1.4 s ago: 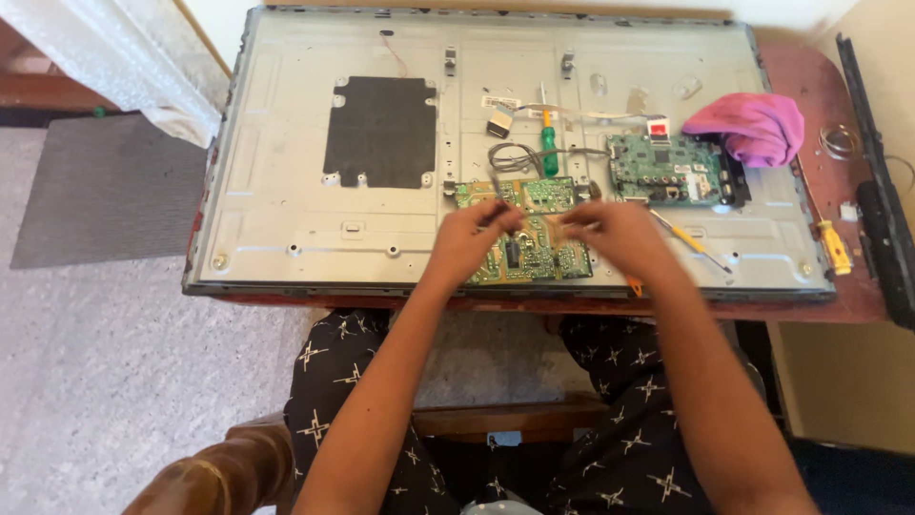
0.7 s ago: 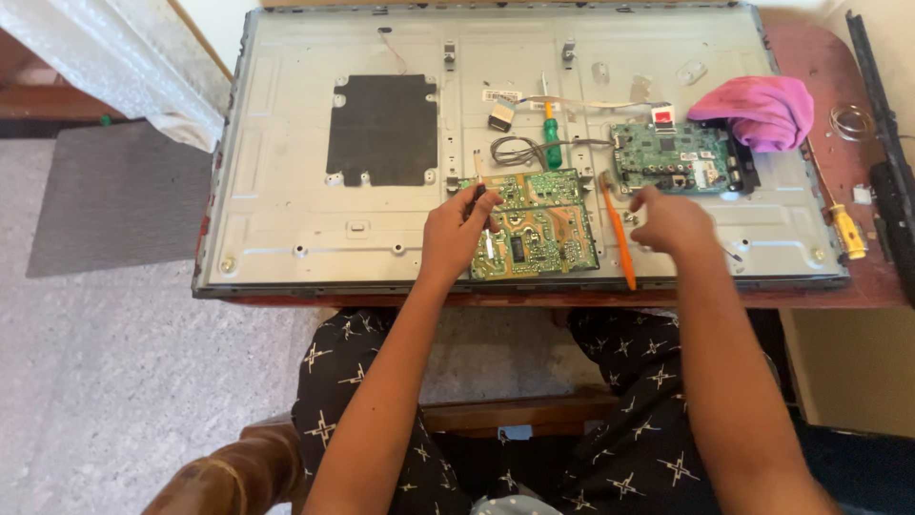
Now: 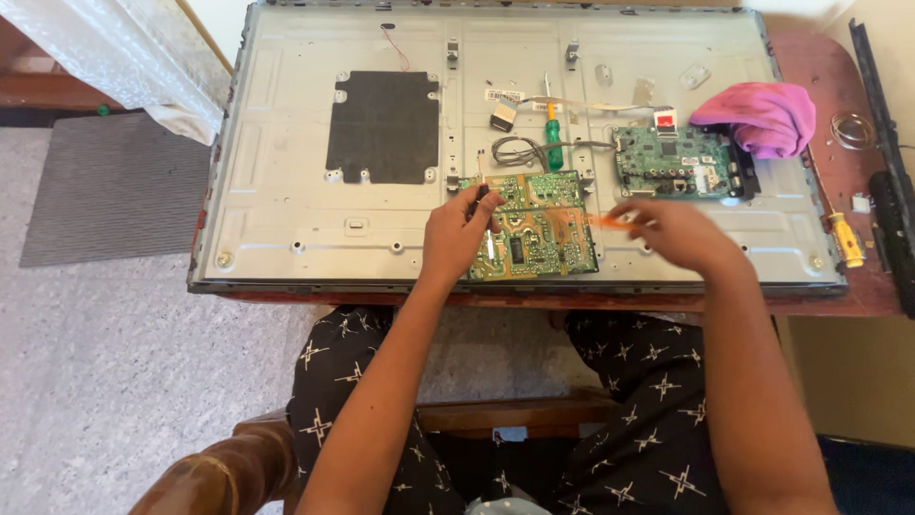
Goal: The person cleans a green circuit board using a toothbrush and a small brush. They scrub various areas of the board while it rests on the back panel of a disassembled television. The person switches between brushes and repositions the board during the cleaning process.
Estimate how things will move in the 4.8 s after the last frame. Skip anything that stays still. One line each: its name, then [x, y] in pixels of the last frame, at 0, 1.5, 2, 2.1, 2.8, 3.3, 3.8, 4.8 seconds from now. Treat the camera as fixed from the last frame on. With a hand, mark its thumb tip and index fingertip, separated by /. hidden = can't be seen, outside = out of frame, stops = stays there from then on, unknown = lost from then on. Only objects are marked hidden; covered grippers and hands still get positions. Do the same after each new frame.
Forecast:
orange toothbrush: [606, 222] [570, 215] [565, 240] [574, 245] [629, 213] [606, 219] stops
small red and black brush tool: [480, 190] [482, 198] [481, 196] [483, 197] [485, 199] [498, 195] [522, 203] [508, 209]
left hand: [493, 194]/[500, 201] [497, 199]/[500, 205] [497, 199]/[499, 207] [496, 199]/[500, 207] [498, 205]/[498, 210] [512, 207]/[503, 208] [497, 263]/[472, 204] [488, 278]/[464, 232]
right hand: [633, 232]/[613, 214] [606, 236]/[569, 223] [601, 242]/[567, 233] [603, 252]/[573, 243] [626, 236]/[622, 219] [550, 225]/[554, 203] [510, 227]/[514, 214] [505, 221]/[506, 213]

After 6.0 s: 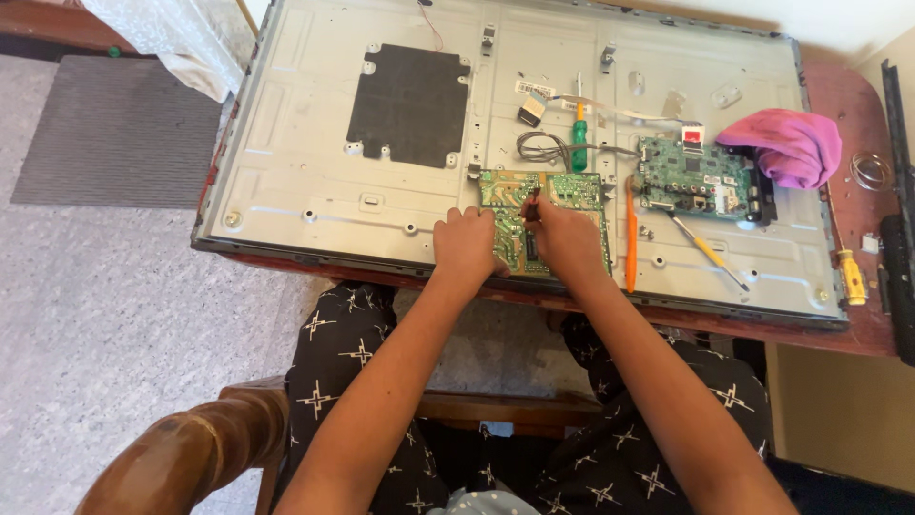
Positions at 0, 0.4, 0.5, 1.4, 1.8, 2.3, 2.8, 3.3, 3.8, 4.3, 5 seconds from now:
small red and black brush tool: [532, 207] [529, 208] [521, 203] [517, 205] [517, 207] [520, 207] [529, 202] [523, 220] stops

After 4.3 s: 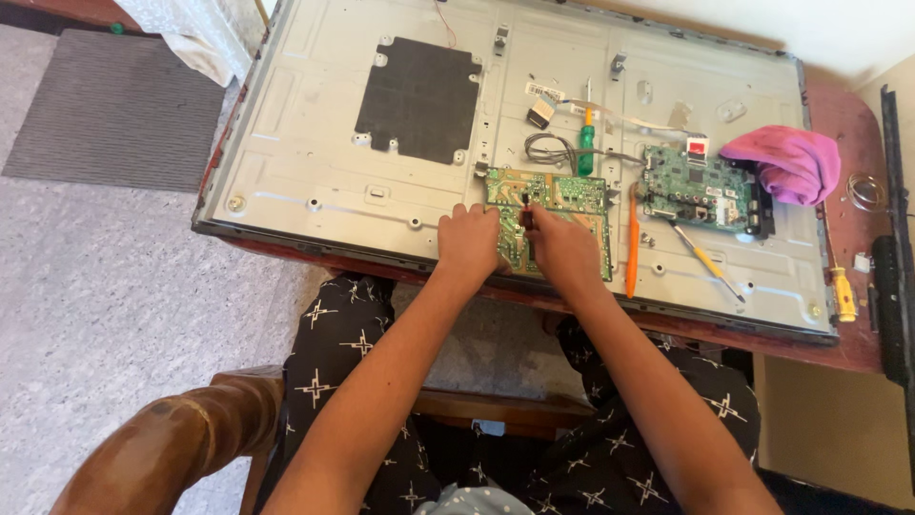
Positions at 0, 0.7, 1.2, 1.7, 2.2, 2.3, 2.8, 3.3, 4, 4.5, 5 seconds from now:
small red and black brush tool: [526, 215] [525, 215] [524, 215] [525, 220] [522, 232] [530, 226] stops
right hand: [527, 233]/[528, 216] [527, 235]/[529, 217] [527, 232]/[531, 216] [528, 236]/[528, 222] [527, 252]/[529, 240] [528, 244]/[530, 229] [529, 249]/[532, 237] [528, 246]/[531, 232] [528, 239]/[531, 224] [530, 247]/[534, 229] [529, 252]/[533, 237]

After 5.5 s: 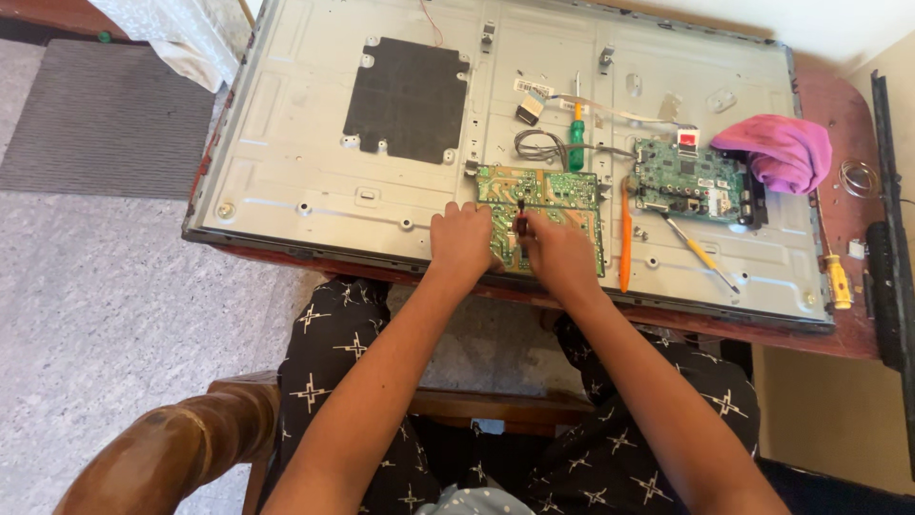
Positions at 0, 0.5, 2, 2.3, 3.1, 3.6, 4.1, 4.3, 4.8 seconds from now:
orange toothbrush: [626, 236] [626, 236] [626, 236] [626, 236] [626, 236] [622, 233] [637, 197] [585, 219] [572, 266]
small red and black brush tool: [520, 223] [522, 210] [517, 216] [536, 200] [544, 197] [522, 170] stops
left hand: [497, 271]/[482, 225] [498, 270]/[481, 224] [498, 269]/[482, 222] [497, 272]/[481, 225] [540, 221]/[534, 201] [526, 199]/[519, 185] stops
right hand: [520, 240]/[521, 223] [521, 226]/[523, 209] [520, 233]/[521, 218] [523, 216]/[527, 203] [569, 225]/[565, 213] [609, 255]/[631, 223] [657, 224]/[646, 198] [630, 246]/[598, 220] [616, 260]/[576, 257]

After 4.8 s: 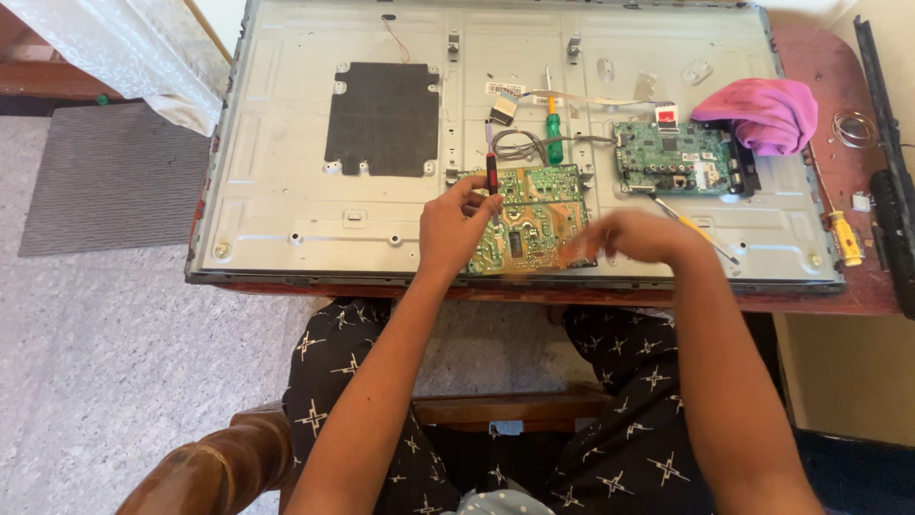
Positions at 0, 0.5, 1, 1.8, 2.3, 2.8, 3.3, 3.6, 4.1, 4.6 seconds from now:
orange toothbrush: [558, 260] [563, 237] [560, 239] [590, 204] [620, 217] [606, 216] stops
small red and black brush tool: [492, 172] [491, 171] [492, 173] [492, 174] [499, 177] [505, 197] [512, 198] [526, 204] [544, 212] [525, 212]
left hand: [500, 198]/[492, 184] [501, 198]/[493, 184] [501, 199]/[493, 186] [500, 201]/[493, 187] [502, 204]/[495, 193] [516, 220]/[511, 209] [517, 221]/[513, 210] [517, 235]/[507, 213] [496, 272]/[477, 215] [492, 274]/[476, 215]
right hand: [606, 248]/[566, 250] [620, 240]/[576, 227] [612, 236]/[571, 225] [632, 229]/[601, 197] [617, 243]/[612, 229] [539, 240]/[534, 216] [513, 234]/[518, 220] [514, 234]/[521, 222] [524, 237]/[526, 228] [513, 236]/[516, 223]

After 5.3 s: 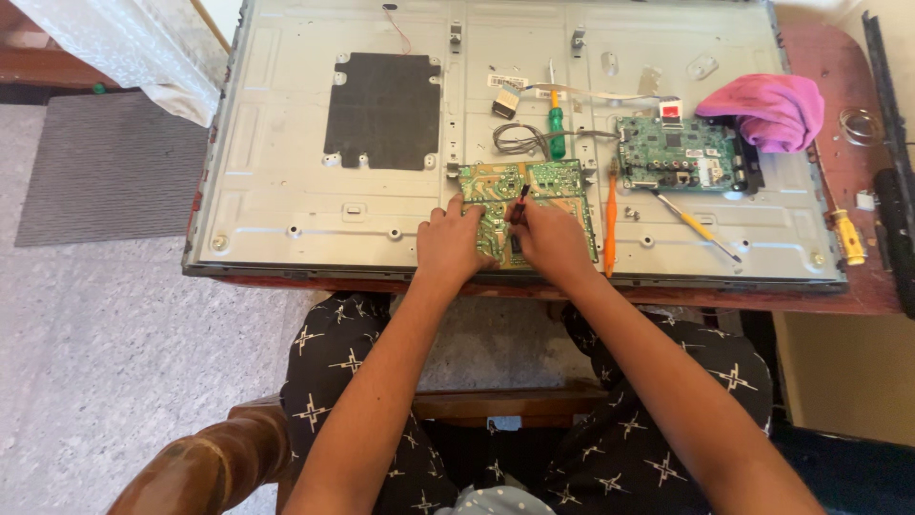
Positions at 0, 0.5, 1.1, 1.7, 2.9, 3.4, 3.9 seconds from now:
small red and black brush tool: [519, 209] [509, 215] [501, 212] [500, 218] stops

